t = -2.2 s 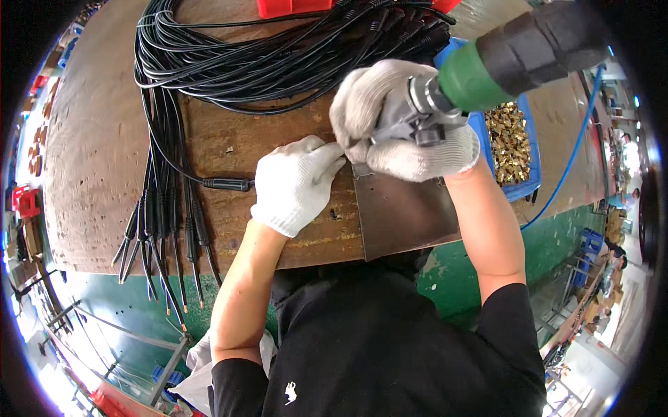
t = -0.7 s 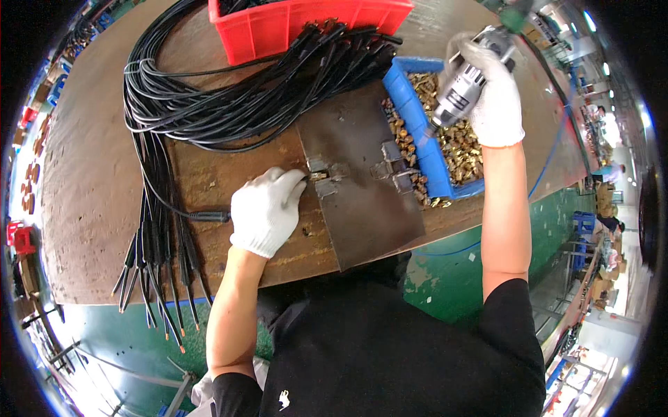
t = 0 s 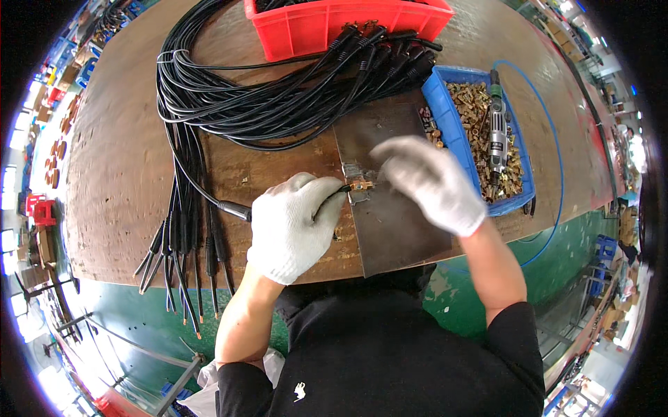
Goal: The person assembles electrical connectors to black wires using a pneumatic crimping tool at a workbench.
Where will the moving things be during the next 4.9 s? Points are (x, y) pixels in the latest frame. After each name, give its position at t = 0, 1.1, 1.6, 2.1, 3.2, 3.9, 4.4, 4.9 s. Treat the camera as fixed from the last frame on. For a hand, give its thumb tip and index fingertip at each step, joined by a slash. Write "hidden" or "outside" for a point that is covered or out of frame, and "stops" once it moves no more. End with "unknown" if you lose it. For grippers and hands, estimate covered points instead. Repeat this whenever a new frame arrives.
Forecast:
black cable with sleeve: (236, 211) (255, 170) (274, 189) (282, 204) (280, 219) (293, 215) (314, 217) (332, 213)
left hand: (337, 197)/(336, 186) (250, 188)/(244, 152) (275, 201)/(274, 165) (272, 214)/(274, 177) (279, 218)/(277, 195) (286, 227)/(283, 195) (313, 233)/(306, 197) (331, 233)/(326, 199)
right hand: (395, 162)/(385, 154) (387, 116)/(371, 121) (349, 224)/(347, 202) (343, 248)/(346, 233) (346, 281)/(327, 269) (348, 231)/(353, 222) (367, 232)/(367, 212) (369, 227)/(368, 210)

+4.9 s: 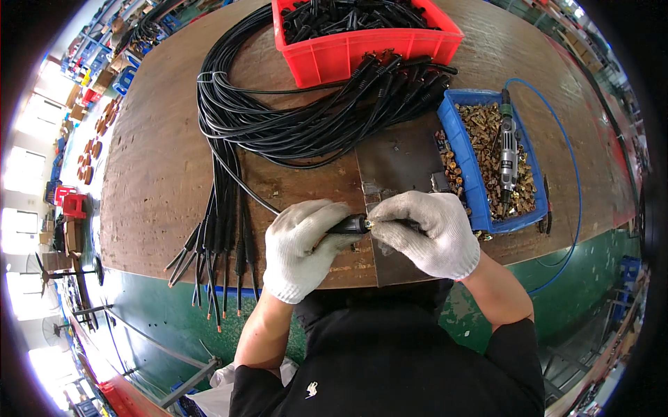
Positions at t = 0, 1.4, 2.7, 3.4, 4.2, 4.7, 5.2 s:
black cable with sleeve: (349, 224) (331, 139) (339, 232) (371, 59) hidden hidden hidden
black cable with sleeve: hidden hidden (253, 247) (238, 241) (310, 212) (296, 199) (290, 211)
left hand: (347, 242)/(343, 211) (368, 122)/(378, 141) (309, 184)/(349, 187) (260, 255)/(249, 244) (322, 238)/(319, 214) (351, 220)/(357, 205) (349, 224)/(353, 212)
right hand: (376, 235)/(376, 220) (378, 116)/(354, 127) (331, 244)/(337, 217) (424, 98)/(418, 91) (327, 249)/(320, 236) (374, 225)/(381, 220) (413, 198)/(413, 198)

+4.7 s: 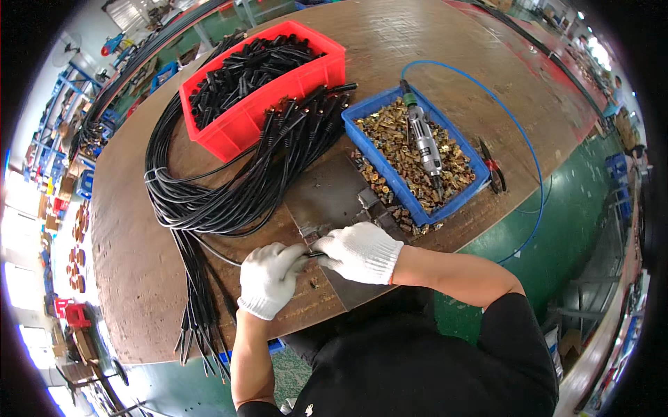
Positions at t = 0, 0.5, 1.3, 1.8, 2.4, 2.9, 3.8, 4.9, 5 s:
black cable with sleeve: (240, 265) (239, 276) (242, 277) (242, 279) (237, 281) (232, 281) (232, 281) (244, 279) (244, 279)
small brass connector: hidden hidden hidden (388, 131) (330, 225) (316, 228) (319, 234) (313, 238) (314, 237)
left hand: (302, 262)/(302, 248) (301, 267)/(301, 255) (303, 257)/(307, 238) (300, 260)/(303, 242) (297, 259)/(302, 238) (295, 259)/(298, 236) (299, 258)/(304, 235) (306, 249)/(305, 242) (308, 247)/(306, 241)
right hand: (323, 260)/(330, 253) (347, 223)/(348, 222) (388, 142)/(384, 135) (387, 124)/(379, 110) (331, 216)/(323, 214) (328, 225)/(315, 218) (325, 235)/(315, 229) (319, 232)/(318, 228) (320, 232)/(319, 227)

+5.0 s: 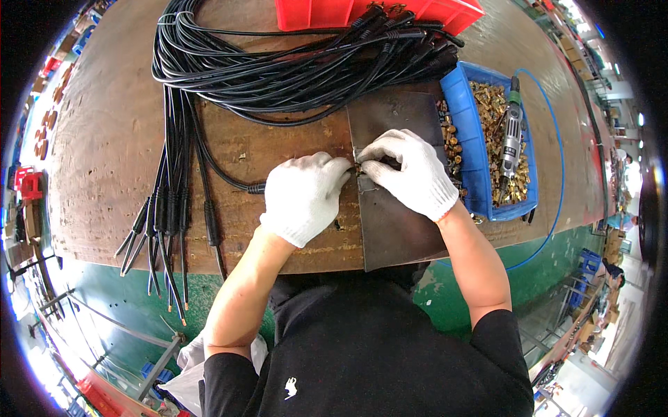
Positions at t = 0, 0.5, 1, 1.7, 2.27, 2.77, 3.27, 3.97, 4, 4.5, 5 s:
pneumatic tool with green collar: (511, 138) (511, 138) (549, 148) (467, 126) (452, 118) (450, 118) (435, 111) (517, 138) stops
small brass connector: (357, 168) (363, 170) (364, 170) (358, 170) hidden hidden (359, 167) (371, 182) (373, 182) (370, 171) (385, 178)
left hand: (342, 176)/(344, 167) (342, 176)/(343, 168) (340, 177)/(342, 169) (338, 175)/(340, 167) (338, 178)/(341, 170) (335, 177)/(339, 170) (339, 173)/(341, 166) (341, 190)/(339, 181) (344, 190)/(342, 181) (351, 181)/(349, 171) (356, 193)/(359, 178)
right hand: (368, 166)/(367, 159) (491, 129)/(509, 112) (544, 137)/(539, 123) (411, 126)/(417, 91) (349, 162)/(366, 138) (351, 150)/(370, 133) (352, 142)/(355, 113) (505, 111)/(512, 114) (504, 115)/(514, 115) (381, 172)/(370, 162) (394, 169)/(380, 167)

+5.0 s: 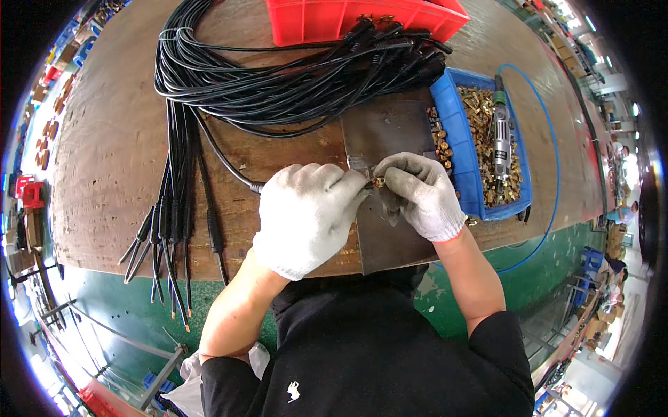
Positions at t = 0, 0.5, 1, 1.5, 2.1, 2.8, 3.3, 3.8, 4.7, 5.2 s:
black cable with sleeve: (258, 188) (291, 166) (291, 180) (313, 196) (346, 198) (346, 108) (317, 106) (323, 133) (329, 208) (319, 204)
small brass connector: (379, 182) (384, 152) (350, 201) (351, 195) (365, 197) hidden hidden hidden (329, 209) (334, 236)
left hand: (353, 198)/(355, 184) (290, 179)/(289, 143) (305, 199)/(297, 157) (319, 215)/(317, 175) (332, 214)/(342, 174) (303, 109)/(326, 111) (359, 88)/(368, 105) (353, 110)/(362, 111) (293, 146)/(343, 151) (262, 147)/(337, 136)
right hand: (387, 173)/(374, 172) (394, 143)/(381, 140) (355, 220)/(360, 203) (362, 203)/(362, 186) (373, 201)/(373, 185) (377, 93)/(361, 105) (367, 88)/(343, 92) (367, 103)/(348, 105) (324, 222)/(329, 191) (329, 238)/(321, 218)

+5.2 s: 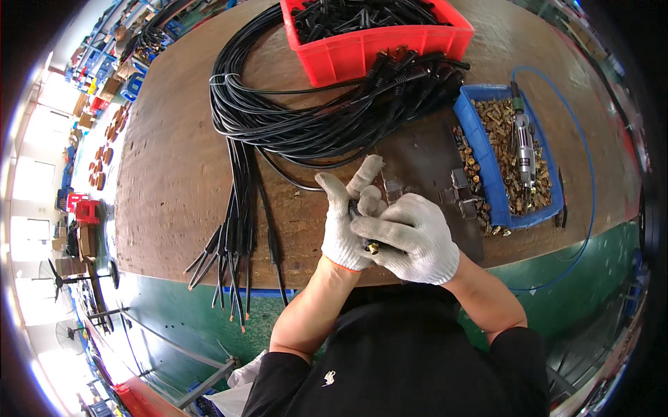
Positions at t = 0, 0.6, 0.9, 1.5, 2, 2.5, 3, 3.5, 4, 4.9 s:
black cable with sleeve: (360, 221) (429, 73) hidden hidden hidden hidden hidden hidden hidden hidden
black cable with sleeve: (274, 245) (274, 245) (301, 232) (318, 195) (321, 211) (324, 214) (321, 211) (322, 216) (311, 216) (308, 211)
small brass connector: hidden hidden hidden hidden hidden hidden hidden hidden (504, 165) (412, 194)
left hand: (313, 176)/(373, 163) (282, 264)/(254, 241) (311, 247)/(278, 224) (369, 223)/(380, 203) (380, 226)/(385, 216) (383, 216)/(386, 207) (384, 217)/(391, 201) (381, 218)/(388, 203) (375, 219)/(389, 200) (380, 217)/(395, 190)
right hand: (369, 249)/(359, 231) (432, 128)/(422, 119) (342, 256)/(349, 231) (398, 225)/(403, 219) (450, 210)/(453, 208) (510, 195)/(503, 180) (513, 181)/(511, 173) (502, 176)/(496, 165) (508, 174)/(501, 159) (423, 192)/(411, 185)

